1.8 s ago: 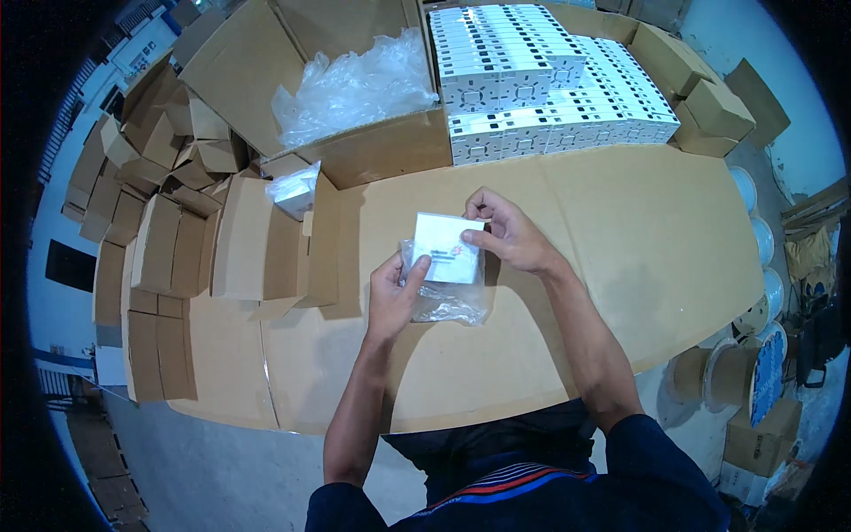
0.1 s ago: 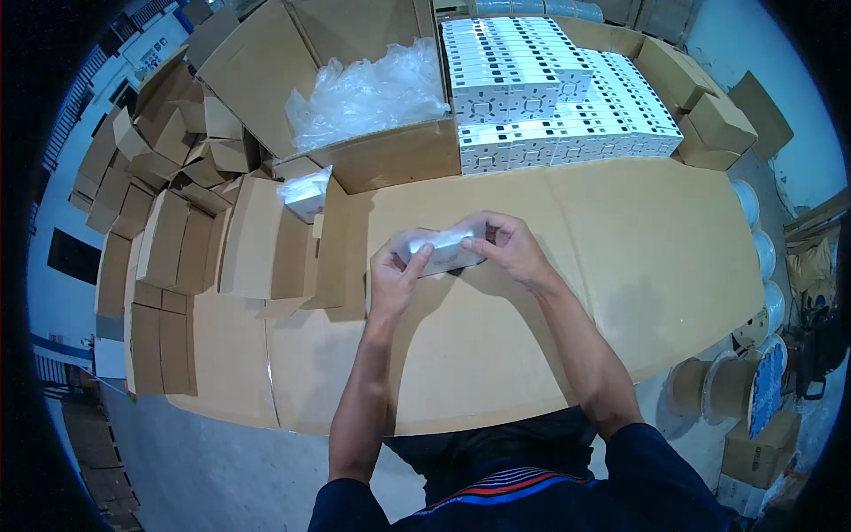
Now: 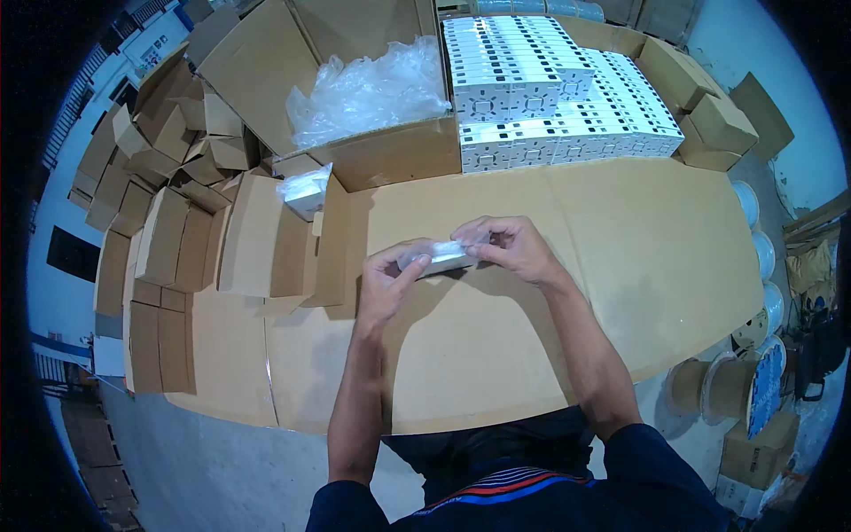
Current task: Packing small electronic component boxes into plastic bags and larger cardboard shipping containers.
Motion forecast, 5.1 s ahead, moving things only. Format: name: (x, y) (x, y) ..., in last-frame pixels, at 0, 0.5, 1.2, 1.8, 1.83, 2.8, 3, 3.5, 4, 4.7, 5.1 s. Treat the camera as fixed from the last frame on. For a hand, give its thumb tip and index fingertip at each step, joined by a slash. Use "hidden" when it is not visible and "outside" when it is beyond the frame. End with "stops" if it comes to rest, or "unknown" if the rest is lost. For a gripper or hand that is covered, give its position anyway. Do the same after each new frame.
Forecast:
white square component box: (445, 257) (447, 251) (446, 252) (449, 251) (449, 251) (484, 226) (430, 205) (317, 178) (303, 212) (305, 215) (312, 221)
clear plastic bag: (443, 254) (443, 243) (440, 248) (448, 250) (447, 250) (480, 224) (424, 203) (316, 177) (299, 212) (301, 215) (310, 218)
left hand: (426, 258)/(429, 243) (415, 237)/(424, 231) (411, 238)/(415, 230) (433, 262)/(429, 239) (433, 262)/(429, 238) (422, 290)/(407, 263) (409, 302)/(399, 280) (393, 309)/(383, 281) (396, 306)/(388, 278) (399, 300)/(395, 283) (398, 301)/(388, 291)
right hand: (467, 249)/(459, 239) (462, 229)/(472, 231) (466, 240)/(452, 230) (459, 257)/(449, 235) (459, 257)/(450, 235) (467, 248)/(461, 232) (401, 244)/(397, 228) (277, 228)/(275, 213) (269, 235)/(253, 225) (271, 235)/(260, 231) (283, 240)/(274, 233)

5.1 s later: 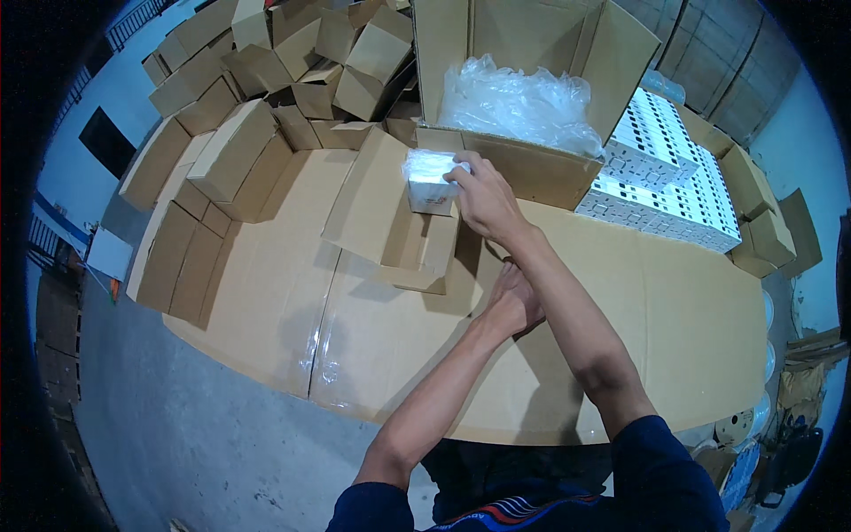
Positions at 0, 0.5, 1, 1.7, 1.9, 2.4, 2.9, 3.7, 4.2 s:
white square component box: (695, 161) (695, 161) (695, 161) (703, 158) (703, 166) (647, 221) (565, 241) (570, 257) (573, 254)
left hand: (552, 295)/(544, 282) (573, 289)/(574, 269) (636, 273)/(641, 256) (653, 272)/(658, 258) (648, 269)/(652, 256) (621, 253)/(616, 239) (578, 237)/(576, 240) (587, 265)/(575, 235) (613, 119)/(596, 108)
right hand: (460, 190)/(451, 178) (521, 197)/(507, 164) (729, 182)/(736, 160) (740, 177)/(743, 159) (741, 185)/(742, 169) (692, 236)/(696, 218) (618, 264)/(621, 250) (611, 273)/(621, 251) (627, 279)/(630, 240)

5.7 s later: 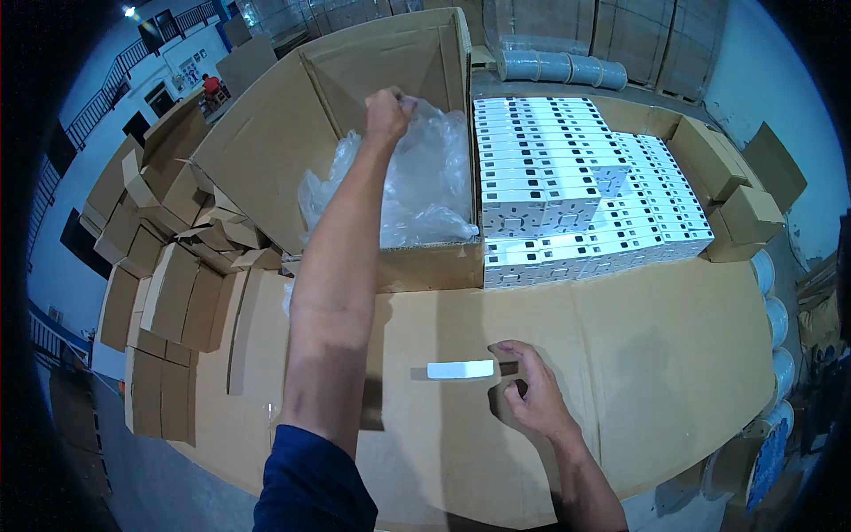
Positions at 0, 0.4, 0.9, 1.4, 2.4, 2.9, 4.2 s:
clear plastic bag: (423, 133) (374, 57) (330, 396) (450, 467) (448, 475) stops
left hand: (413, 103)/(405, 101) (338, 67)/(332, 76) (342, 433)/(326, 404) (447, 484)/(448, 466) (453, 478)/(446, 462) (448, 475)/(441, 458) (453, 481)/(442, 458)
right hand: (516, 386)/(506, 346) (515, 402)/(507, 364) (508, 453)/(513, 417) (482, 474)/(494, 441) (467, 467)/(465, 464) (458, 475)/(454, 470) (440, 481)/(436, 472)

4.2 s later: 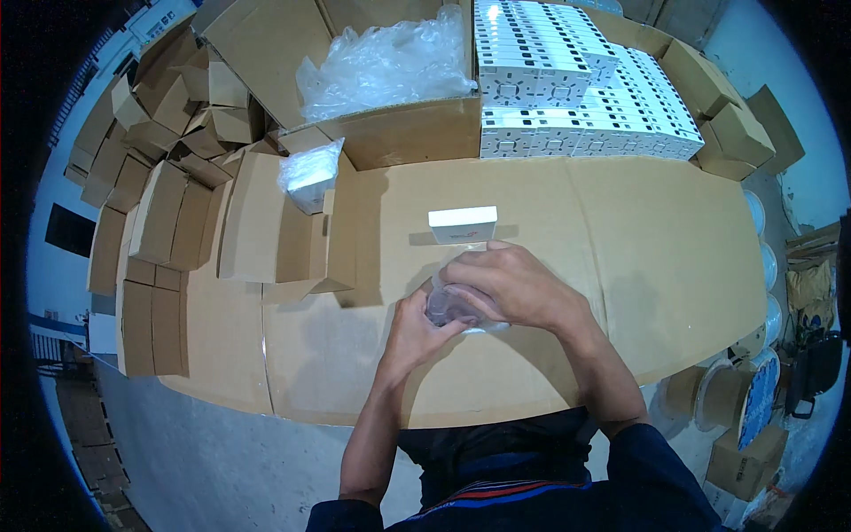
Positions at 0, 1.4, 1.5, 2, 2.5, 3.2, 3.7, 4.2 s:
white square component box: (463, 225) (478, 185) (493, 177) (476, 214) (476, 234) (470, 254) (452, 240) (458, 248)
clear plastic bag: (461, 301) (453, 277) (459, 278) (462, 284) (466, 288) (475, 291) (467, 273) (467, 257)
left hand: (468, 318)/(453, 292) (462, 313)/(448, 288) (466, 311)/(452, 286) (468, 313)/(456, 288) (467, 314)/(456, 289) (467, 284)/(461, 265) (448, 257)/(447, 243) (432, 236)/(439, 227)
right hand: (459, 297)/(454, 284) (522, 201)/(531, 188) (532, 204)/(538, 193) (524, 223)/(528, 207) (517, 230)/(523, 217) (511, 240)/(513, 225) (505, 232)/(501, 231) (511, 221)/(508, 217)

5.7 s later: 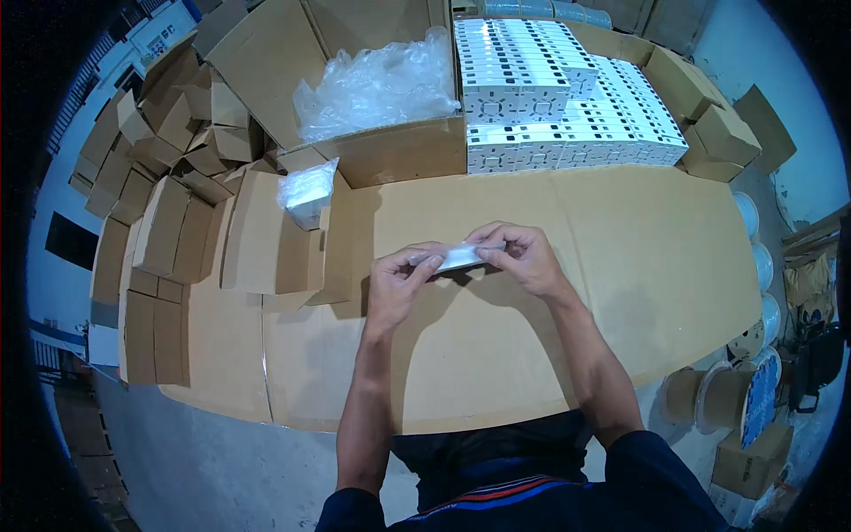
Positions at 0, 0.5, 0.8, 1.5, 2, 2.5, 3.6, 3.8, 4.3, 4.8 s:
white square component box: (457, 257) (458, 253) (458, 251) (460, 253) (459, 257) (421, 204) (312, 218) (313, 225) (313, 214) (313, 214)
clear plastic bag: (455, 255) (455, 245) (454, 245) (460, 251) (459, 255) (417, 201) (309, 216) (310, 221) (311, 208) (311, 208)
left hand: (439, 260)/(443, 251) (431, 243)/(433, 241) (432, 239)/(435, 239) (458, 265)/(455, 237) (444, 276)/(431, 251) (406, 302)/(393, 275) (397, 305)/(387, 278) (393, 299)/(387, 278) (420, 286)/(416, 263) (475, 247)/(469, 221)
right hand: (480, 252)/(475, 251) (478, 235)/(484, 210) (482, 244)/(472, 228) (481, 256)/(474, 236) (472, 264)/(466, 247) (391, 244)/(388, 222) (271, 243)/(263, 232) (274, 250)/(264, 241) (288, 245)/(286, 223) (485, 139)/(486, 109)

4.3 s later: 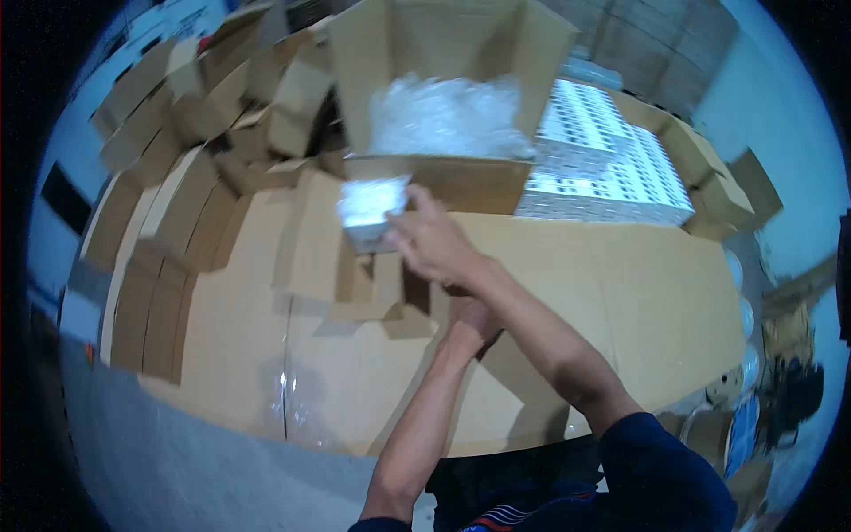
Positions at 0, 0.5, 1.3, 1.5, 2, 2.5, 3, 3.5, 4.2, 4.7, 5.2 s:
white square component box: (633, 144) (633, 144) (645, 131) (648, 142) (618, 205) (509, 256) (524, 253) stops
left hand: (513, 301)/(509, 280) (568, 271)/(566, 248) (604, 262)/(605, 244) (604, 262)/(604, 244) (565, 257)/(561, 246) (509, 246)/(513, 250) (525, 259)/(515, 239) (530, 268)/(517, 241) (549, 88)/(540, 83) (505, 84)/(510, 79) (500, 32)/(500, 29)
right hand: (399, 237)/(395, 214) (608, 183)/(609, 160) (677, 148)/(675, 132) (676, 153)/(673, 138) (647, 212)/(648, 194) (553, 273)/(553, 253) (558, 261)/(569, 244) (555, 274)/(567, 242) (563, 274)/(573, 236) (569, 254)/(576, 219) (570, 255)/(578, 219)

